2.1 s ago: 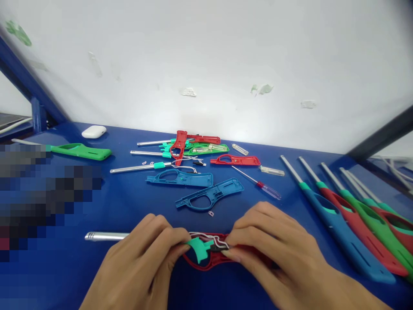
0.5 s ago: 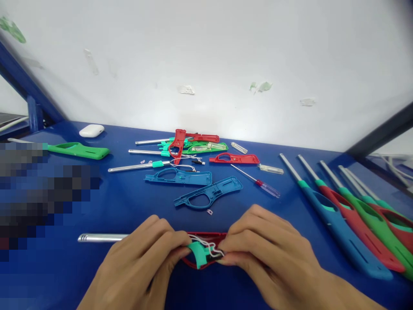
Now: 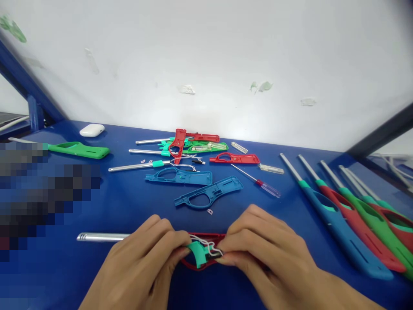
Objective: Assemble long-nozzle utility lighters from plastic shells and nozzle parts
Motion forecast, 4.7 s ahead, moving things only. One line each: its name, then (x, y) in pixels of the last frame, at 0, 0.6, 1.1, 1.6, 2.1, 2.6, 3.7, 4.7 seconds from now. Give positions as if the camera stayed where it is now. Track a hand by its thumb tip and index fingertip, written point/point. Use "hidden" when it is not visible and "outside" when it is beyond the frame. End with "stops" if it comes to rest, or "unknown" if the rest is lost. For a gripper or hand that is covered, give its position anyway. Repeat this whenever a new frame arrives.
open red lighter shell with nozzle and green trigger: (204, 249) (202, 250) (204, 253) (206, 257) (204, 257) (204, 254) (202, 254) (204, 250)
left hand: (171, 243)/(186, 242) (169, 245)/(187, 241) (174, 246)/(191, 246) (177, 263)/(190, 248) (166, 262)/(191, 256) (168, 249)/(198, 248) (170, 244)/(195, 241) (172, 238)/(196, 239)
right hand: (223, 251)/(225, 259) (220, 255)/(215, 263) (226, 239)/(225, 262) (233, 250)/(262, 297) (228, 247)/(265, 285) (228, 257)/(249, 285) (215, 266)/(223, 271) (221, 263)/(221, 268)

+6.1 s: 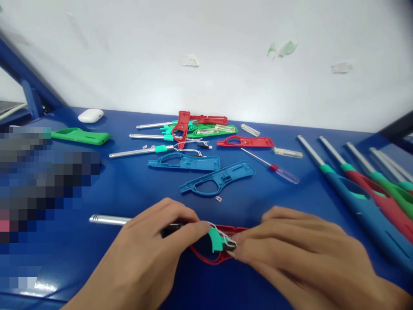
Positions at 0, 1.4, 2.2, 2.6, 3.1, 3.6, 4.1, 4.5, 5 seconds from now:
left hand: (179, 226)/(213, 231) (180, 229)/(217, 234) (185, 233)/(213, 234) (186, 230)/(210, 235) (185, 227)/(208, 234) (190, 226)/(208, 235) stops
right hand: (252, 241)/(242, 259) (261, 255)/(241, 259) (271, 243)/(249, 270) (240, 247)/(241, 240) (245, 241)/(243, 248) (244, 246)/(242, 255) (245, 239)/(243, 250) (246, 239)/(241, 248) (247, 236)/(243, 248)

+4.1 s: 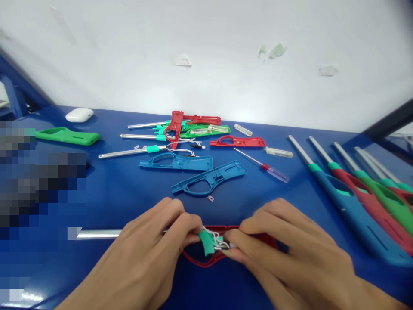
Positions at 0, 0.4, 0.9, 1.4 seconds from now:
left hand: (178, 228)/(197, 235) (180, 229)/(198, 235) (178, 226)/(198, 235) (166, 235)/(198, 234)
right hand: (234, 238)/(232, 250) (235, 238)/(231, 248) (235, 236)/(232, 248) (232, 238)/(233, 263)

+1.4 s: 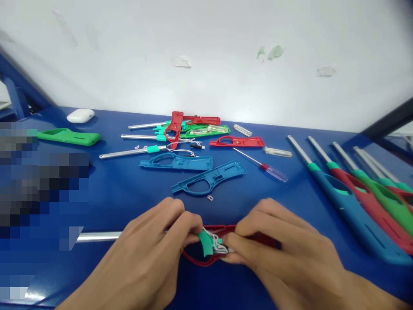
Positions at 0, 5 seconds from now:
right hand: (231, 236)/(232, 261) (218, 145)/(207, 139)

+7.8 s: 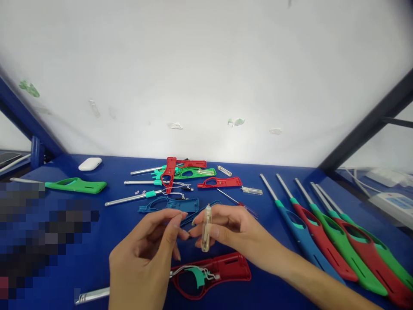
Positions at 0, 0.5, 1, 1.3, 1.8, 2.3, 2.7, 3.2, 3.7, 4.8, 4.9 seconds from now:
open red lighter shell with nozzle and green trigger: (197, 276) (197, 276) (197, 276) (197, 276) (197, 276) (197, 276) (197, 276) (197, 276) (197, 276) (221, 271) (223, 272)
clear lighter fuel tank: (206, 229) (207, 244) (196, 264) (195, 265) (194, 268) (202, 260) (200, 266) (198, 287) (209, 245) (219, 242) (218, 243)
left hand: (184, 222)/(177, 219) (178, 248)/(172, 240) (179, 260)/(175, 257) (174, 258)/(174, 258) (175, 257)/(178, 256) (176, 261)/(176, 264) (181, 266)/(181, 275) (187, 277)/(187, 291) (177, 269)/(176, 246) (189, 269)/(204, 266) (191, 270)/(205, 269)
right hand: (202, 232)/(192, 228) (205, 244)/(187, 234) (197, 264)/(177, 259) (200, 258)/(180, 254) (200, 259)/(181, 254) (214, 242)/(186, 252) (211, 246)/(187, 251) (213, 279)/(191, 260) (222, 236)/(205, 229) (230, 248)/(217, 239) (230, 249)/(216, 238)

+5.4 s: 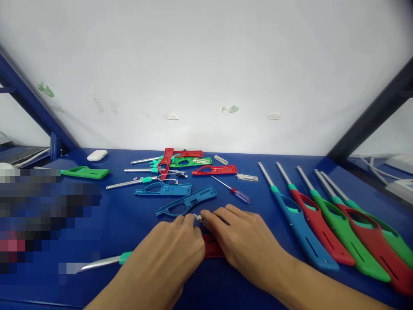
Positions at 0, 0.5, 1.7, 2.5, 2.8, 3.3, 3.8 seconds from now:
open red lighter shell with nozzle and green trigger: (208, 247) (202, 246) (182, 253) (182, 255) stops
clear lighter fuel tank: (202, 219) (201, 219) (198, 231) (197, 233) (196, 234) (196, 234) (195, 237)
left hand: (175, 247)/(193, 243) (178, 248)/(185, 248) (176, 237)/(186, 236) (175, 239)/(185, 239) (176, 240)/(187, 240) (175, 241)/(185, 242) (172, 245)/(186, 243)
right hand: (219, 231)/(202, 216) (217, 229)/(201, 217) (203, 227)/(191, 232) (202, 230)/(189, 230) (201, 234)/(185, 232) (203, 232)/(186, 233) (202, 236)/(188, 238)

